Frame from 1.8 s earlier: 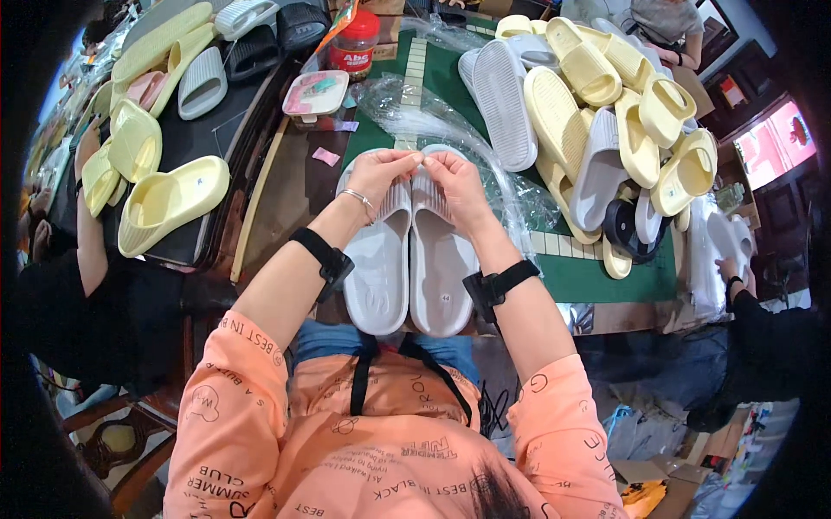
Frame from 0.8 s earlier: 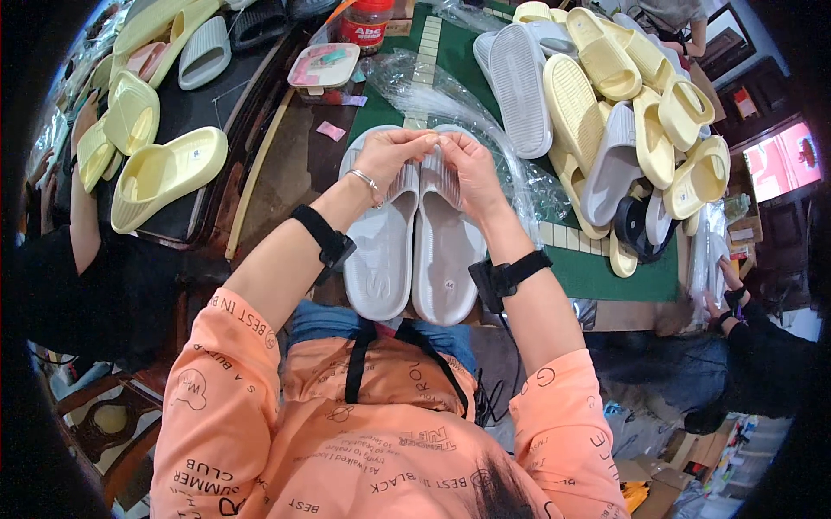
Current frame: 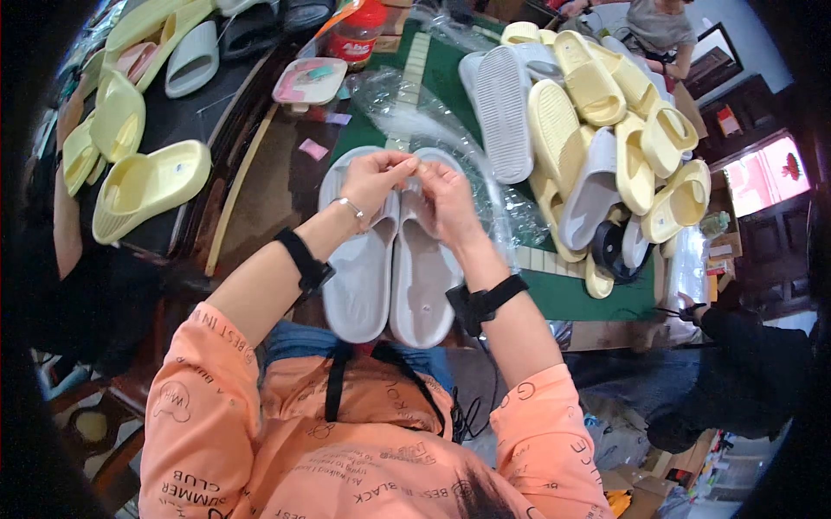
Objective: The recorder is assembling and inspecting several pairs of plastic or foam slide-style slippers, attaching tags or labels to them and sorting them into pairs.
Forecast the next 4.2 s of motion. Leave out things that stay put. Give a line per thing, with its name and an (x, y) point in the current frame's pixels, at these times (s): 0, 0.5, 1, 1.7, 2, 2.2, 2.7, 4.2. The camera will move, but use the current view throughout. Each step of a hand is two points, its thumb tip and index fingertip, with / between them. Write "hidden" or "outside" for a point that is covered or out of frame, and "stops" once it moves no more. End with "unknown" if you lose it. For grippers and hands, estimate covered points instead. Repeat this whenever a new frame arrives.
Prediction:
light gray slide slipper: (360, 249) (360, 249) (360, 249) (334, 204) (325, 213) (324, 215) (351, 198) (683, 275)
light gray slide slipper: (425, 254) (425, 254) (425, 254) (401, 242) (415, 239) (449, 245) (499, 235) (675, 315)
left hand: (410, 163)/(412, 165) (401, 162)/(406, 160) (329, 261)/(305, 240) (373, 272)/(316, 219) (348, 273)/(311, 231) (302, 280)/(292, 247) (308, 293)/(302, 259) (281, 255)/(313, 267)
right hand: (419, 168)/(412, 174) (420, 161)/(413, 162) (463, 273)/(479, 272) (404, 290)/(473, 255) (379, 312)/(438, 265) (444, 320)/(463, 288) (483, 336)/(495, 291) (665, 320)/(671, 315)

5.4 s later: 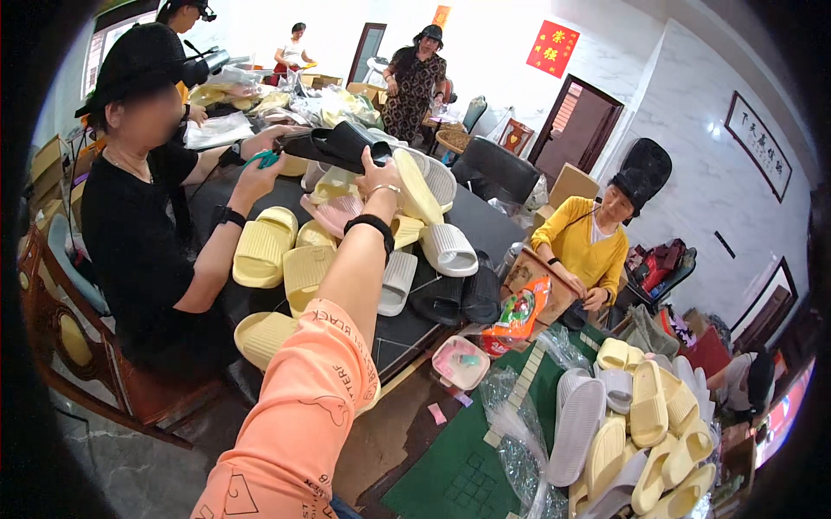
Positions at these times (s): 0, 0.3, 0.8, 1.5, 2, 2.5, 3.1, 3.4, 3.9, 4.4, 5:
black slide slipper: (325, 148) (328, 152) (329, 125) (522, 517) (406, 482) (431, 476) (453, 495) stops
black slide slipper: (356, 145) (363, 149) (368, 154) (601, 506) outside outside (502, 518) stops
thin clear plastic loop fastener: hidden hidden hidden hidden hidden hidden hidden hidden outside outside (459, 513)
left hand: (396, 160)/(370, 150) (400, 161)/(373, 143) (390, 194)/(384, 161) outside/(482, 495) (470, 417)/(476, 411) (488, 427)/(490, 423) (517, 513)/(521, 510) outside outside outside (443, 506)/(438, 505)
right hand: outside outside outside outside/(535, 507) outside outside outside outside outside (534, 514)/(526, 517) outside

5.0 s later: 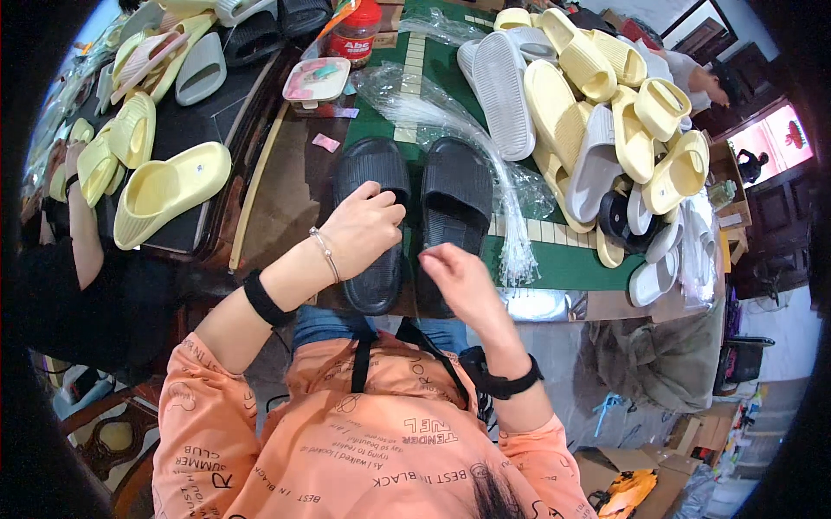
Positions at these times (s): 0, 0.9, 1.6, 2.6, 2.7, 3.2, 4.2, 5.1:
black slide slipper: (454, 218) (454, 218) (454, 218) (459, 213) (444, 205) (443, 243) stops
thin clear plastic loop fastener: (413, 241) (372, 198) (432, 186) (436, 172) (438, 166) (446, 141) (408, 131) (416, 133)
left hand: (387, 242)/(381, 245) (394, 151)/(380, 157) (406, 130)/(415, 129) (443, 153)/(435, 159) (423, 152)/(413, 157) (429, 142)/(424, 142) (402, 112)/(401, 111) (413, 134)/(415, 133)
right hand: (432, 259)/(431, 260) (377, 206)/(386, 211) (441, 205)/(440, 203) (453, 174)/(448, 169) (411, 191)/(413, 181) (468, 148)/(471, 136) (405, 141)/(407, 139) (428, 134)/(434, 131)

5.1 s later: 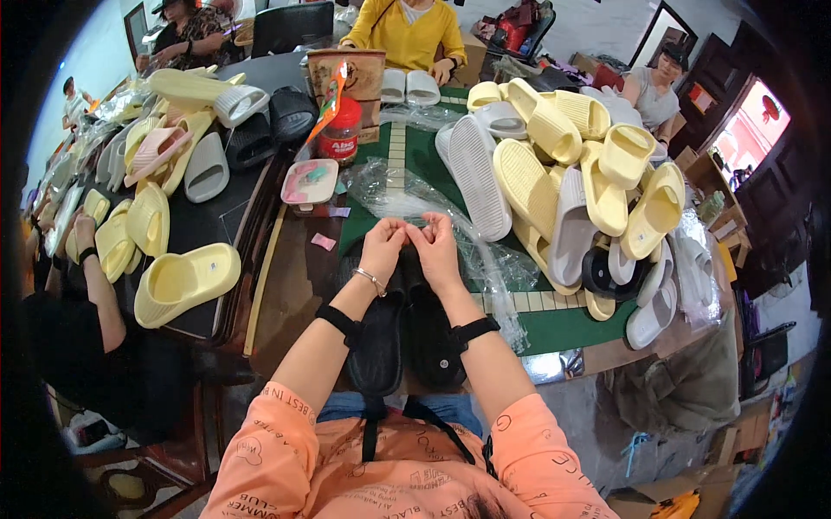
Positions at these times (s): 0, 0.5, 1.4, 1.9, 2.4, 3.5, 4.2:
black slide slipper: (375, 324) (375, 324) (375, 324) (375, 324) (375, 324) (387, 304) (690, 262)
black slide slipper: (434, 324) (434, 324) (434, 324) (434, 324) (434, 324) (454, 287) (689, 300)
left hand: (404, 227)/(406, 226) (404, 222)/(407, 222) (400, 222)/(407, 224) (393, 225)/(395, 226) (399, 227)/(400, 230) (317, 313)/(310, 297) (327, 327)/(324, 320)
right hand: (417, 226)/(422, 223) (416, 228)/(417, 231) (412, 230)/(412, 233) (404, 231)/(406, 237) (406, 232)/(407, 237) (399, 316)/(414, 286) (695, 278)/(703, 279)

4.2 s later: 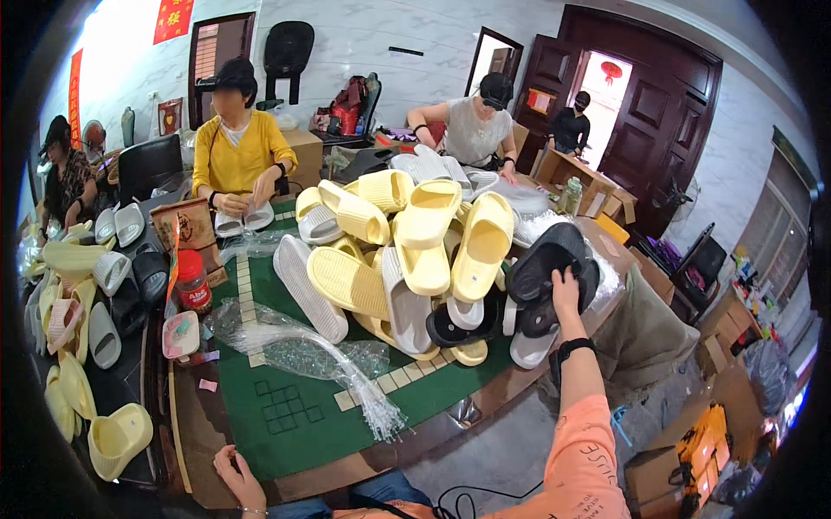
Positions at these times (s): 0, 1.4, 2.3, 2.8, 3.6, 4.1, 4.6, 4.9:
black slide slipper: (543, 263) hidden hidden hidden hidden (506, 318) stops
black slide slipper: (564, 293) hidden hidden hidden hidden (539, 329) stops
yellow slide slipper with size sticker: (119, 440) (125, 441) (168, 473) (198, 486) outside outside (284, 422) (295, 421)
yellow slide slipper: (77, 385) (77, 385) (95, 438) (121, 438) (182, 473) (234, 476) (244, 450) (249, 455)
left hand: (237, 457)/(233, 452) (124, 453)/(96, 457) (172, 485)/(124, 479) (163, 496)/(151, 488) (158, 505)/(144, 491) (188, 480)/(181, 464) (204, 401)/(205, 396) (211, 425)/(198, 411)
right hand: (556, 274)/(568, 268) (376, 414)/(370, 409) (247, 471)/(243, 448) (254, 479)/(245, 469) outside outside (343, 446)/(318, 455) (367, 463)/(364, 469)

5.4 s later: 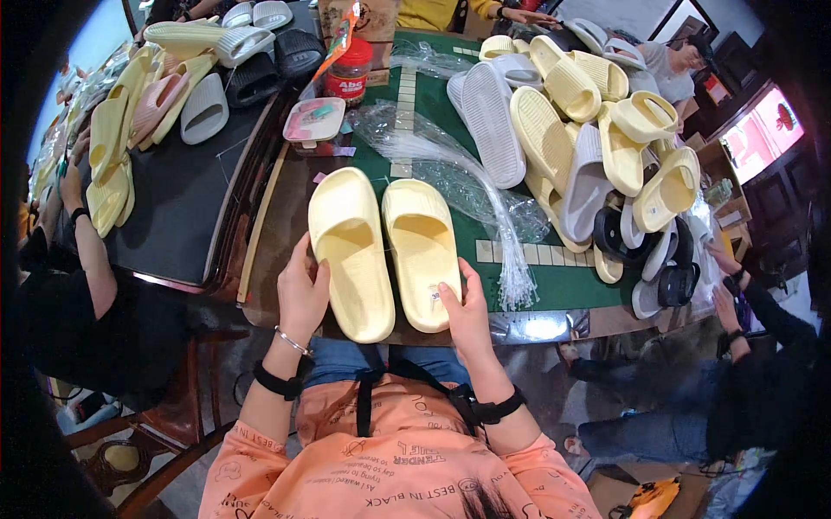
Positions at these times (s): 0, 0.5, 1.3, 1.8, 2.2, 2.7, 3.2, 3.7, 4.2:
yellow slide slipper with size sticker: (422, 254) (443, 247) stops
yellow slide slipper: (352, 254) (380, 249) (380, 248) (380, 248) (380, 248) (380, 248) (380, 248) (387, 256) (400, 252)
thin clear plastic loop fastener: hidden hidden (530, 314) (520, 301) (516, 394) (470, 347) (429, 282) (389, 235) (396, 206)
left hand: (325, 266)/(312, 239) (358, 255)/(348, 226) (527, 316)/(526, 326) (526, 323)/(522, 329) (488, 486)/(479, 478) (432, 360)/(428, 354) (412, 260)/(414, 257) (392, 189)/(385, 195) (403, 182)/(395, 187)
right hand: (443, 287)/(459, 261) (472, 294)/(486, 270) (537, 320)/(542, 323) (532, 289)/(516, 287) (536, 267)/(524, 264) (500, 295)/(498, 278) (436, 321)/(425, 332) (397, 238)/(389, 243) (398, 222)/(396, 230)

